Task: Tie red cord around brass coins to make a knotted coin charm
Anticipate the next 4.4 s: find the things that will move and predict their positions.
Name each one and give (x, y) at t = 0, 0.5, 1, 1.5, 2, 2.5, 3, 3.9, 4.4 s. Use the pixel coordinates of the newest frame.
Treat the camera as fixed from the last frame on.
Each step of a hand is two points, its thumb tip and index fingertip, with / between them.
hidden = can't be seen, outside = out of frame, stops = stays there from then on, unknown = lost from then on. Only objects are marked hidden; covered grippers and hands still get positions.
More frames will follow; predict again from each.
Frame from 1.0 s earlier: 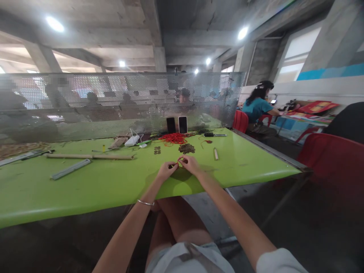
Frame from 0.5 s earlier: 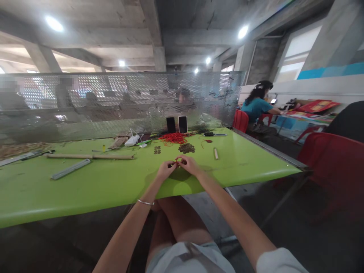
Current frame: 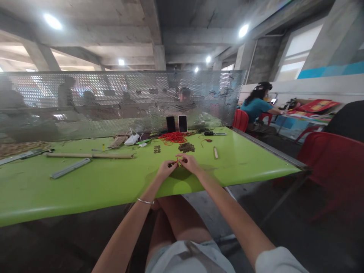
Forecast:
red cord and brass coin charm: (178, 162) (178, 162) (176, 160) (174, 158) (171, 157) (171, 158) (176, 160) (179, 161) (179, 154)
left hand: (178, 164)/(178, 163) (178, 163)/(178, 162) (176, 161)/(176, 160) (175, 158)/(175, 157) (171, 155)/(172, 156) (171, 157)/(171, 156) (175, 160)/(176, 160) (179, 163)/(181, 161) (179, 156)/(180, 154)
right hand: (178, 161)/(177, 158) (177, 161)/(177, 159) (178, 160)/(178, 158) (177, 163)/(177, 162) (176, 164)/(177, 161) (177, 164)/(177, 162) (178, 161)/(178, 159) (181, 161)/(181, 162) (182, 154)/(182, 156)

